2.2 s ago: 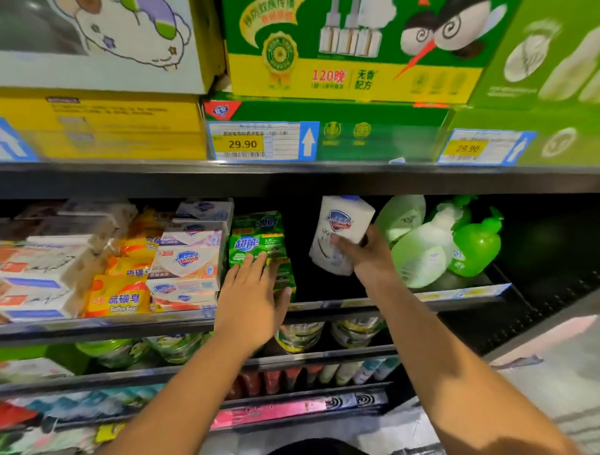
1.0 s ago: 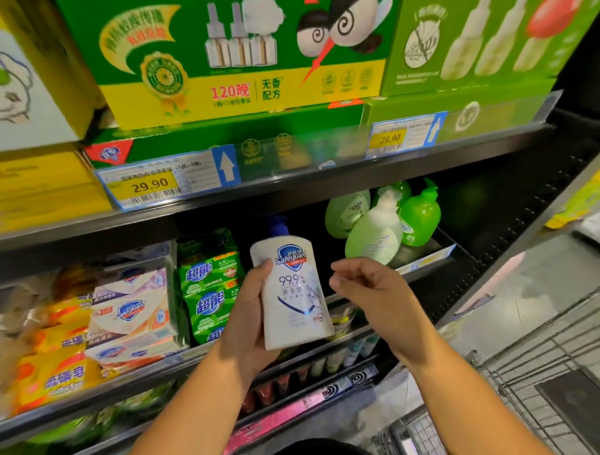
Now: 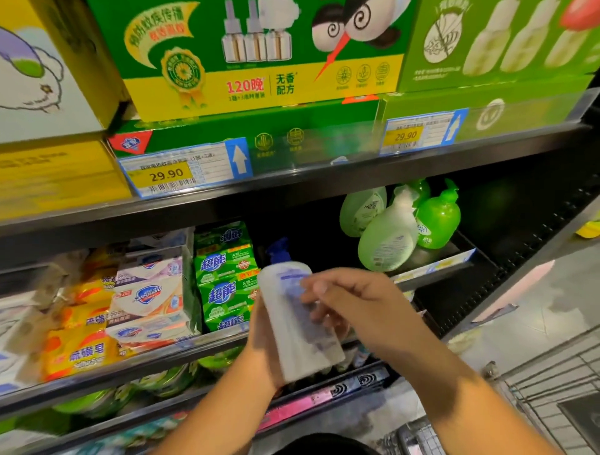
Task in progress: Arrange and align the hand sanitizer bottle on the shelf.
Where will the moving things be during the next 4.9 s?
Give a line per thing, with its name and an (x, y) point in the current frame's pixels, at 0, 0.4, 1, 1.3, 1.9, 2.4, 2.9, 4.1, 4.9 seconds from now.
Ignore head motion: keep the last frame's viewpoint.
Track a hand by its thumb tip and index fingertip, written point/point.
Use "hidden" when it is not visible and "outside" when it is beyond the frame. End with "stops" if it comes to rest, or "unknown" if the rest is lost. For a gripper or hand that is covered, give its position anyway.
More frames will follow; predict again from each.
white Safeguard bottle with blue pump: (298, 317) (324, 288) (327, 265) (320, 249) (301, 220) (305, 217) stops
pale green teardrop pump bottle: (389, 237) (389, 237) (389, 237) (389, 237) (389, 237) (388, 235) (343, 269) (320, 279) (340, 308)
left hand: (284, 273)/(323, 287) (279, 245)/(324, 276) (307, 247)/(311, 234) (266, 257)/(267, 242) (266, 272)/(257, 250) (285, 265)/(268, 239) (365, 306)/(338, 249) (306, 263)/(330, 262) (347, 323)/(336, 269)
right hand: (316, 285)/(302, 289) (335, 271)/(326, 269) (317, 294)/(338, 242) (318, 268)/(330, 239) (311, 233)/(319, 220) (377, 256)/(399, 222) (357, 256)/(348, 262) (329, 281)/(338, 279) (353, 321)/(361, 273)

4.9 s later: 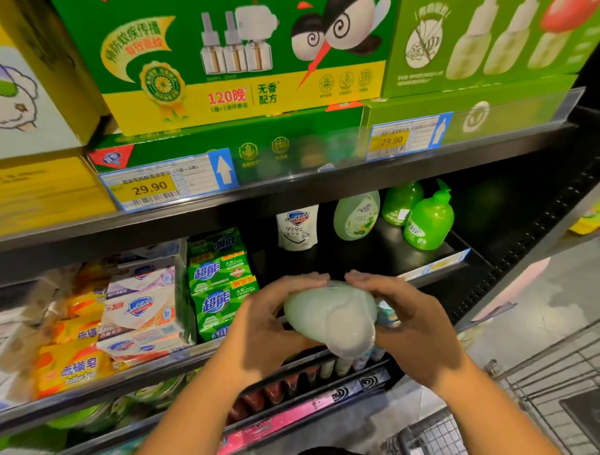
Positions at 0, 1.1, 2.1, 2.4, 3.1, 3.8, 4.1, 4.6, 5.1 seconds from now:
pale green teardrop pump bottle: (332, 315) (356, 303) (369, 275) (326, 247) (305, 247) (302, 242) stops
pale green teardrop pump bottle: (356, 214) (356, 214) (356, 214) (356, 214) (356, 214) (358, 212) (356, 215) (374, 233) (337, 292)
left hand: (340, 330)/(328, 276) (311, 258)/(362, 287) (298, 255)/(304, 261) (258, 275)/(239, 252) (257, 276)/(238, 252) (255, 276)/(237, 251) (258, 276)/(237, 258) (261, 275)/(240, 258) (327, 327)/(322, 279)
right hand: (346, 328)/(353, 279) (386, 283)/(375, 266) (367, 279)/(372, 256) (326, 259)/(340, 232) (306, 259)/(316, 229) (359, 243)/(373, 208) (350, 234)/(371, 215) (370, 248)/(387, 230) (346, 311)/(365, 307)

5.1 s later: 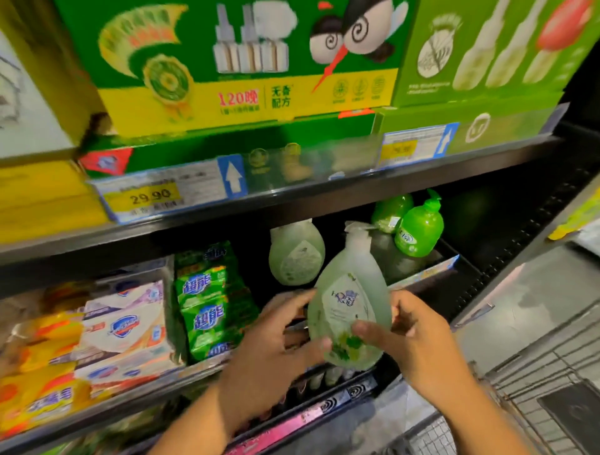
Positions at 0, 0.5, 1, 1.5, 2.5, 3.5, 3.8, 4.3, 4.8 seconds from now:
pale green teardrop pump bottle: (350, 307) (228, 411) (211, 447) (283, 423) (511, 325) (407, 338) (463, 313) (421, 243) (375, 234)
left hand: (333, 343)/(325, 291) (268, 407)/(285, 351) (246, 398)/(272, 378) (315, 393)/(355, 389) (451, 358)/(449, 294) (377, 294)/(407, 321) (375, 254)/(408, 286) (349, 312)/(336, 316) (342, 307)/(330, 305)
right hand: (351, 325)/(367, 318) (289, 380)/(287, 377) (272, 426)/(300, 429) (317, 414)/(326, 376) (476, 365)/(471, 305) (481, 319)/(465, 295) (444, 305)/(420, 286) (393, 261)/(419, 225) (359, 252)/(379, 221)

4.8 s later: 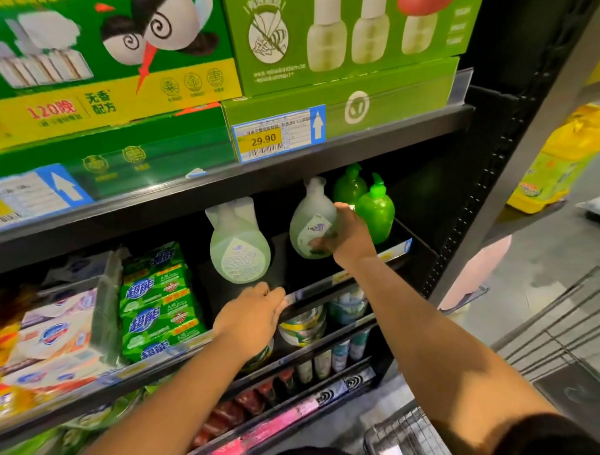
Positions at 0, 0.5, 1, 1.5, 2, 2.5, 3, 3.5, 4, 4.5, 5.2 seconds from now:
pale green teardrop pump bottle: (314, 225) (302, 210) stops
bright green round pump bottle: (375, 214) (375, 214) (371, 211) (361, 242) (370, 291) (365, 289) (318, 295) (315, 308) (313, 295) (306, 291) (358, 282)
left hand: (284, 301)/(276, 300) (285, 303)/(274, 304) (282, 305)/(279, 301) (290, 302)/(278, 305) (375, 288)/(357, 268) (351, 290)/(366, 295) (295, 272)/(338, 278) (300, 269)/(334, 289) (261, 240)/(316, 250) (254, 256)/(328, 258) (232, 234)/(299, 246)
right hand: (307, 245)/(328, 212) (310, 225)/(321, 190) (350, 220)/(392, 191) (346, 245)/(367, 213) (398, 267)/(374, 261) (370, 277)/(377, 251) (343, 297)/(350, 264) (342, 286)/(333, 288) (322, 335)/(331, 251) (337, 254)/(313, 262) (363, 284)/(343, 270)

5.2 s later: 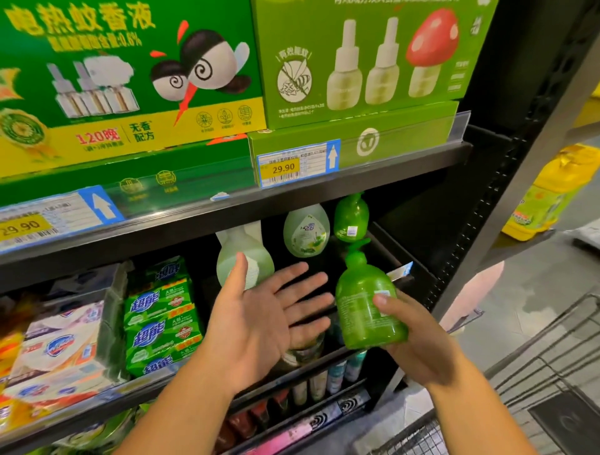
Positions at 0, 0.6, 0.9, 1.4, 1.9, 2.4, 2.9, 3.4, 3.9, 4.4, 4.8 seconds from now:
bright green round pump bottle: (368, 303) (309, 265) (301, 266) (307, 253) stops
bright green round pump bottle: (351, 218) (351, 218) (351, 218) (351, 218) (351, 217) (359, 235) (370, 287) (297, 300) (358, 310) (350, 272) (324, 297)
left hand: (246, 253)/(308, 265) (286, 316)/(281, 322) (284, 316)/(275, 334) (286, 315)/(278, 325) (283, 315)/(276, 335) (285, 314)/(271, 331) (293, 303)/(289, 286) (267, 275)/(315, 287) (303, 269)/(335, 297) (322, 303)/(313, 259) (303, 271)/(324, 285)
right hand: (371, 305)/(349, 290) (299, 278)/(324, 242) (299, 282)/(321, 244) (341, 243)/(369, 219) (341, 238)/(367, 210) (342, 251)/(365, 228) (372, 280)/(358, 265) (368, 289)/(346, 281) (362, 290)/(344, 296) (346, 330)/(359, 233) (338, 262)/(334, 287)

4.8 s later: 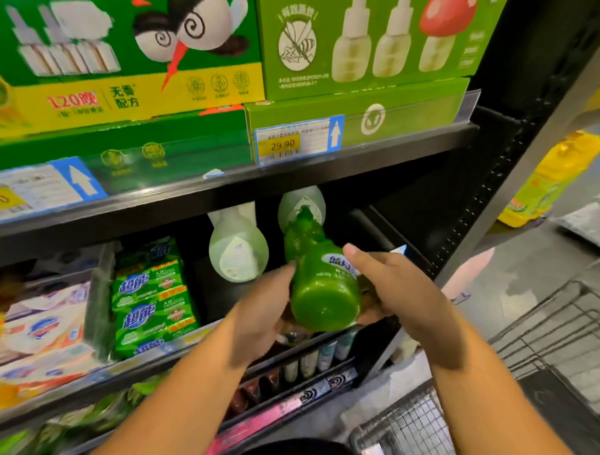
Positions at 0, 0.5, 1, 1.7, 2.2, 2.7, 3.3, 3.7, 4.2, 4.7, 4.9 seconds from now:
pale green teardrop pump bottle: (238, 249) (238, 249) (238, 249) (238, 249) (238, 249) (238, 249) (237, 249) (237, 247) (280, 235) (307, 208) (307, 208)
pale green teardrop pump bottle: (301, 205) (301, 205) (301, 205) (301, 205) (301, 205) (301, 205) (301, 205) (303, 216) (334, 246) stops
bright green round pump bottle: (302, 235) (302, 235) (302, 235) (302, 235) (305, 238) (355, 231) (368, 216) stops
bright green round pump bottle: (324, 285) (297, 270) (374, 231) (345, 205) (339, 199) stops
left hand: (300, 257)/(320, 270) (254, 243)/(305, 260) (296, 291)/(291, 282) (269, 304)/(285, 289) (266, 310)/(284, 298) (260, 319)/(283, 305) (236, 265)/(215, 247) (240, 259)/(219, 244) (283, 242)/(264, 229) (299, 210)/(290, 198) (287, 242)/(288, 226)
right hand: (337, 248)/(331, 273) (342, 255)/(335, 244) (351, 241)/(374, 215) (334, 221)/(356, 193) (280, 253)/(323, 224) (341, 239)/(364, 221) (324, 211)/(344, 194) (293, 217)/(316, 199) (337, 256)/(349, 218) (335, 264)/(356, 221) (312, 272)/(363, 228)

